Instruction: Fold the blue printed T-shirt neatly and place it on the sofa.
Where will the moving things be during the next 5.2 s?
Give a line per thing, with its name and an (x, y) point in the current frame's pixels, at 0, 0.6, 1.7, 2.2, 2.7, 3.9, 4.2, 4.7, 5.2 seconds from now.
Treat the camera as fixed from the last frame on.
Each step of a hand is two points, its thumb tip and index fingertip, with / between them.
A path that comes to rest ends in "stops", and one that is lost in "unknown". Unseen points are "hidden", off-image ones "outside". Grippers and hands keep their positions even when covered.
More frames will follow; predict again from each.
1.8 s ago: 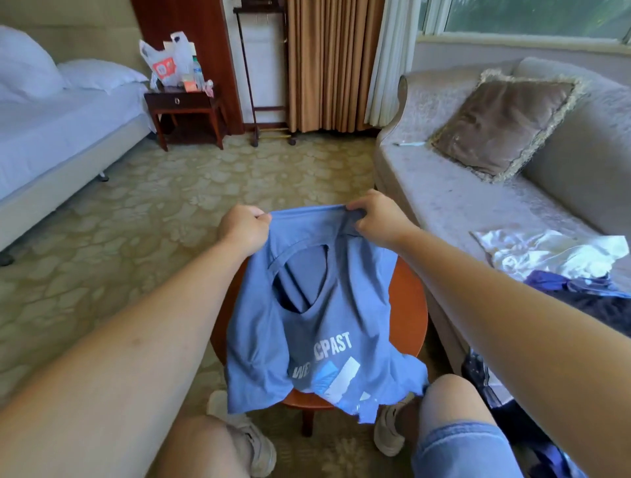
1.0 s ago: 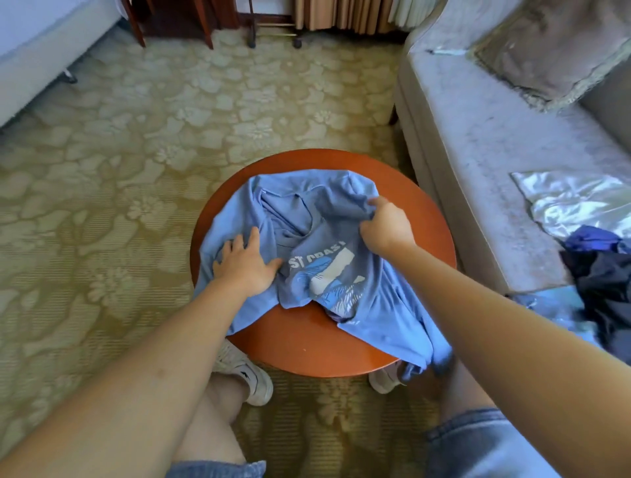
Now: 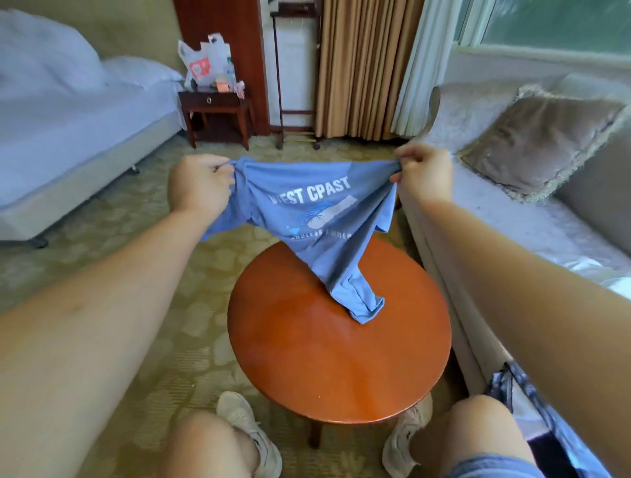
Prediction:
blue printed T-shirt: (317, 215) (357, 256) (347, 279) (347, 276) (347, 263) (356, 273) (362, 279) (352, 273) (370, 272)
left hand: (226, 167)/(234, 166) (215, 102)/(227, 104) (354, 346)/(351, 341) (344, 314)/(345, 325) (390, 306)/(383, 279) (319, 250)/(324, 254) (365, 266)/(373, 263) (340, 275)/(347, 278) (298, 257)/(302, 256)
right hand: (414, 162)/(395, 156) (481, 124)/(455, 108) (385, 353)/(378, 348) (409, 334)/(401, 327) (405, 292)/(396, 291) (411, 287)/(406, 269) (388, 287)/(384, 253) (397, 268)/(390, 275) (486, 245)/(474, 245)

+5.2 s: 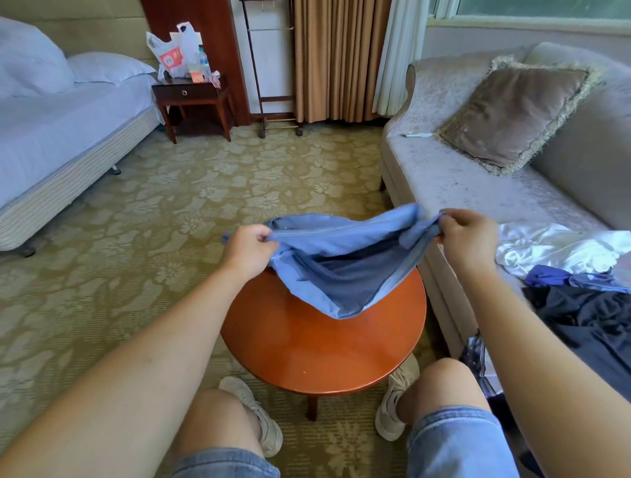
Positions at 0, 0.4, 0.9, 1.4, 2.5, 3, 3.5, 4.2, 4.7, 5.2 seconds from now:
blue printed T-shirt: (340, 254) (311, 273) (313, 275) (318, 275) (322, 268) (294, 161) (310, 169) (325, 304) (325, 304) (322, 309)
left hand: (273, 245)/(276, 245) (302, 259)/(309, 249) (298, 275)/(302, 262) (310, 266)/(314, 264) (132, 75)/(129, 58) outside (130, 169)/(137, 155) (232, 371)/(217, 382) (289, 304)/(279, 279) (302, 316)/(286, 294)
right hand: (443, 221)/(432, 221) (316, 262)/(303, 247) (321, 250)/(318, 260) (342, 247)/(344, 259) (492, 54)/(470, 51) outside (492, 140)/(476, 142) (478, 347)/(493, 356) (349, 298)/(352, 282) (337, 309)/(349, 285)

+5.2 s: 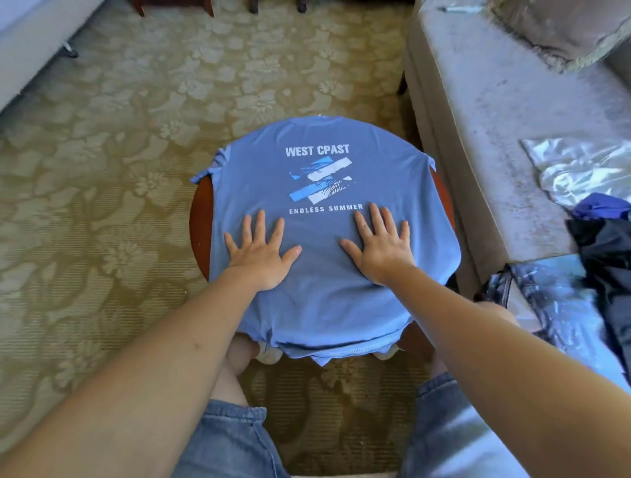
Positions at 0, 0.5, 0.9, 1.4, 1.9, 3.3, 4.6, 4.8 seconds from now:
blue printed T-shirt: (323, 237) (334, 247) (334, 245) (342, 242) (351, 243) (326, 233) (312, 246) (310, 245)
left hand: (298, 245)/(279, 217) (319, 298)/(286, 261) (281, 233)/(261, 208) (268, 189)/(250, 172) (224, 188)/(204, 179) (174, 172)/(128, 139) (273, 191)/(244, 167) (349, 197)/(330, 167)
right hand: (343, 238)/(358, 209) (358, 294)/(377, 260) (327, 231)/(341, 204) (313, 197)/(327, 174) (311, 203)/(331, 184) (227, 193)/(246, 169) (347, 195)/(367, 173) (388, 180)/(407, 160)

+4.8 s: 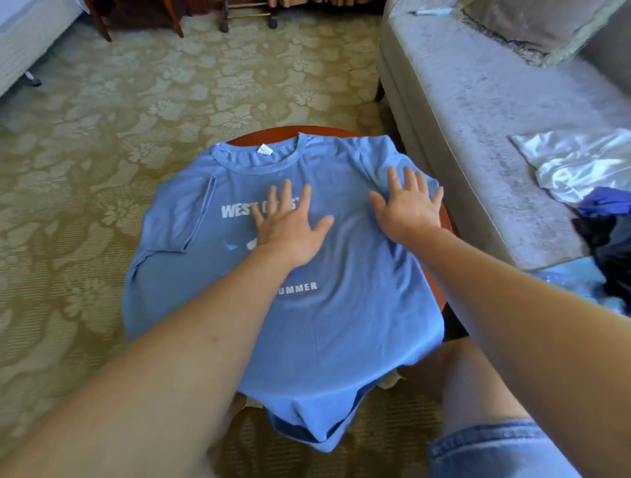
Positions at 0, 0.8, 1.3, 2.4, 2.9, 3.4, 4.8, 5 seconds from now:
blue printed T-shirt: (291, 271) (288, 268) (296, 268) (302, 268) (303, 281) (298, 226) stops
left hand: (330, 214)/(305, 181) (360, 215)/(332, 186) (324, 203)/(301, 176) (226, 239)/(187, 209) (167, 331)/(146, 296) (178, 195)/(156, 178) (176, 288)/(174, 245) (180, 296)/(182, 250)
right hand: (373, 191)/(392, 167) (431, 173)/(423, 174) (372, 190)/(353, 152) (391, 215)/(408, 185) (468, 281)/(478, 249) (409, 169)/(407, 155) (436, 262)/(430, 270) (432, 280)/(419, 281)

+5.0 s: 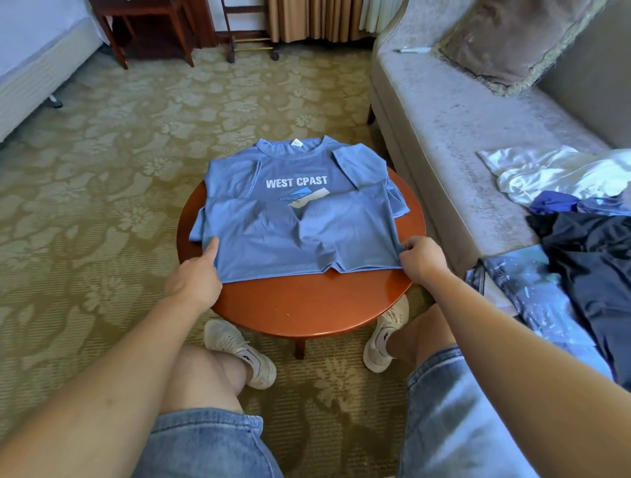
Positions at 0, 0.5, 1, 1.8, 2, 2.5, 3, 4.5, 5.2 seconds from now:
blue printed T-shirt: (301, 212) (313, 231) (335, 262) (319, 263) (319, 271) (327, 301) (320, 223) (309, 217) (304, 221)
left hand: (211, 266)/(212, 231) (227, 247)/(237, 240) (237, 250)/(238, 234) (185, 257)/(195, 240) (170, 271)/(180, 254) (145, 299)/(162, 283) (161, 157)/(168, 155) (221, 229)/(192, 205) (221, 228)/(194, 200)
right hand: (407, 255)/(397, 257) (433, 259)/(427, 252) (466, 305)/(454, 302) (444, 251)/(428, 251) (464, 259)/(449, 259) (502, 269)/(498, 285) (467, 151)/(456, 157) (325, 218)/(343, 200) (323, 218)/(341, 199)

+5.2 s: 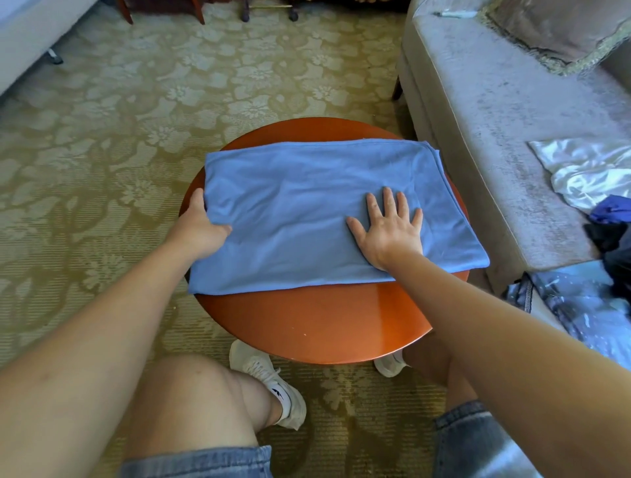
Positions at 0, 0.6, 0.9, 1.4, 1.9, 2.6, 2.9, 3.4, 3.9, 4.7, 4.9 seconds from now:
blue printed T-shirt: (325, 217) (306, 215) (329, 211) (380, 210) (383, 207) (352, 206) (344, 209) (334, 218) (327, 227) (328, 234) (323, 240)
left hand: (228, 221)/(198, 185) (196, 219)/(205, 204) (248, 173)/(255, 146) (435, 196)/(423, 164) (382, 243)/(349, 205) (347, 248)/(304, 187) (339, 248)/(302, 186) (284, 198)/(248, 176) (292, 219)/(252, 200) (292, 227)/(253, 208) (274, 228)/(235, 214)
right hand: (350, 216)/(371, 193) (324, 215)/(347, 192) (408, 200)/(416, 185) (465, 190)/(432, 201) (434, 210)/(438, 220) (386, 198)/(416, 170) (365, 210)/(367, 203) (384, 212)/(402, 199) (393, 218)/(420, 194) (402, 234)/(407, 194) (407, 245)/(405, 205)

